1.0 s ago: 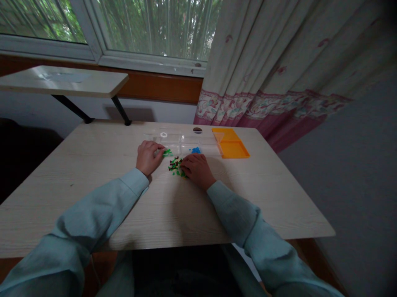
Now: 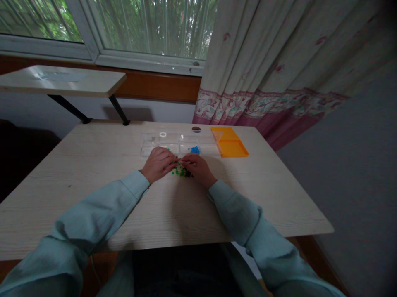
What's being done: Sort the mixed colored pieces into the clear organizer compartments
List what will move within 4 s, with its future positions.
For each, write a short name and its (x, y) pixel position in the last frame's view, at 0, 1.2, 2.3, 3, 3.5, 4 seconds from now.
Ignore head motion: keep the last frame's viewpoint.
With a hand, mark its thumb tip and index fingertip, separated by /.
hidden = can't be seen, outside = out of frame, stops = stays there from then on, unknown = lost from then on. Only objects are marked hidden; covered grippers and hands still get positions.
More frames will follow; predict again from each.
small green piece: (179, 160) (163, 148) hidden hidden hidden hidden
left hand: (177, 165)/(179, 161) (161, 149)/(163, 147) (162, 149)/(164, 147) (163, 151)/(165, 150) (168, 155)/(171, 153) (178, 168)/(181, 162)
right hand: (181, 161)/(180, 163) (184, 170)/(183, 170) (182, 172)/(179, 169) (181, 172)/(180, 169) (183, 169)/(181, 168) (182, 163)/(182, 164)

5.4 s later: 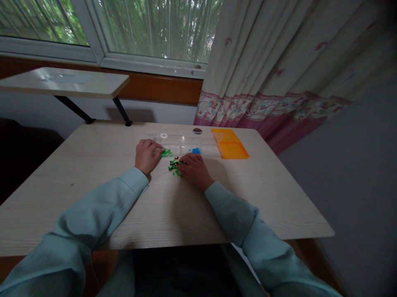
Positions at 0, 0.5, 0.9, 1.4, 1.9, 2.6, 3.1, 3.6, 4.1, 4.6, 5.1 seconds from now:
small green piece: hidden (178, 165) (185, 159) (183, 159) (180, 161) (164, 149) hidden hidden hidden hidden hidden
left hand: (163, 150)/(163, 148) (163, 149)/(162, 149) (162, 149)/(162, 149) (178, 166)/(182, 159) (178, 167)/(179, 163) (164, 151)/(164, 148) stops
right hand: (180, 169)/(177, 168) (180, 167)/(178, 166) (185, 161)/(184, 162) (184, 161)/(181, 162) (182, 163)/(178, 164) (180, 164)/(178, 163) (180, 161)/(178, 161) (181, 163)/(179, 164) (184, 165)/(181, 165) stops

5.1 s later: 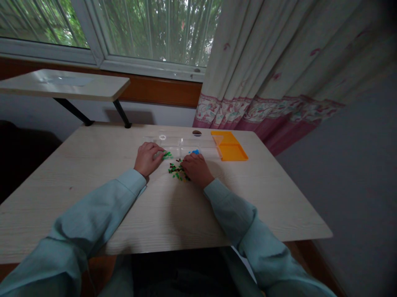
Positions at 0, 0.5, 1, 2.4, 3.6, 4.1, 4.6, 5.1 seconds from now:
left hand: (165, 154)/(164, 151) (163, 153)/(164, 151) (167, 157)/(170, 154) (171, 157)/(169, 156) (169, 155)/(168, 155) (163, 152)/(163, 150) (163, 151)/(164, 150) (180, 169)/(185, 161)
right hand: (183, 167)/(182, 167) (185, 164)/(184, 164) (191, 163)/(190, 163) (190, 169)/(188, 168) (188, 168)/(187, 168) (190, 163)/(188, 163) (191, 162)/(189, 163) (187, 164)/(184, 166)

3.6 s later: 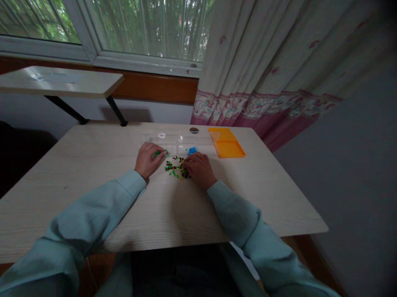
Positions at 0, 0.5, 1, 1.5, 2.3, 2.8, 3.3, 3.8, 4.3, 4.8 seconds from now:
small green piece: (184, 163) (186, 160) (188, 158) (182, 161) (170, 156) (162, 151) hidden hidden hidden hidden
small green piece: hidden hidden hidden hidden hidden hidden (183, 170) (184, 165) (183, 162) (179, 163)
left hand: (166, 153)/(164, 153) (160, 150)/(160, 148) (160, 149)/(161, 148) (177, 167)/(181, 159) (168, 158)/(169, 155) (162, 151)/(161, 151) (162, 151)/(160, 151) (161, 151)/(162, 149) (176, 166)/(180, 158) (178, 168)/(181, 163)
right hand: (186, 166)/(184, 166) (187, 160)/(185, 161) (188, 159)/(186, 161) (183, 161)/(181, 164) (185, 164)/(182, 164) (186, 177)/(184, 175) (185, 173)/(184, 173) (186, 167)/(185, 167) (183, 163)/(184, 163) (182, 164)/(181, 165)

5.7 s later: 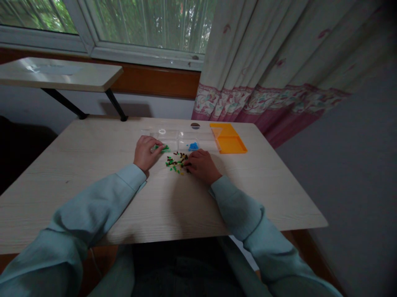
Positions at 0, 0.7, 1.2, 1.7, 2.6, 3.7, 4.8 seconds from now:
small green piece: hidden hidden (186, 162) (187, 158) (182, 158) (180, 158) (166, 146)
left hand: (165, 146)/(162, 146) (164, 146)/(162, 146) (164, 146)/(163, 146) (164, 146)/(163, 146) (178, 164)/(181, 157) (177, 162)/(179, 158) (164, 147)/(165, 146)
right hand: (187, 167)/(185, 164) (188, 165)/(186, 163) (187, 164)/(186, 163) (188, 159)/(187, 160) (184, 158)/(184, 161) (183, 157)/(182, 161) (192, 160)/(188, 159)

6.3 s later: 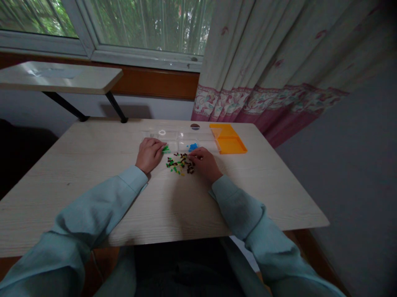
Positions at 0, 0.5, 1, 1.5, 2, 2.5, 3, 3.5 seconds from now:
small green piece: (189, 155) (182, 158) (180, 159) (166, 146) (165, 146) hidden hidden hidden
small green piece: hidden hidden hidden hidden hidden (189, 158) (185, 158) (180, 158)
left hand: (164, 148)/(168, 145) (178, 163)/(182, 157) (177, 164)/(179, 159) (166, 147)/(165, 147) (164, 146)/(164, 145) (163, 146)/(164, 144) (174, 158)/(178, 153) (177, 164)/(181, 159)
right hand: (189, 156)/(188, 157) (183, 160)/(182, 161) (183, 159)/(182, 161) (190, 160)/(187, 160) (188, 162)/(186, 162) (189, 160)/(187, 159) (185, 159)/(184, 159) (182, 160)/(181, 161)

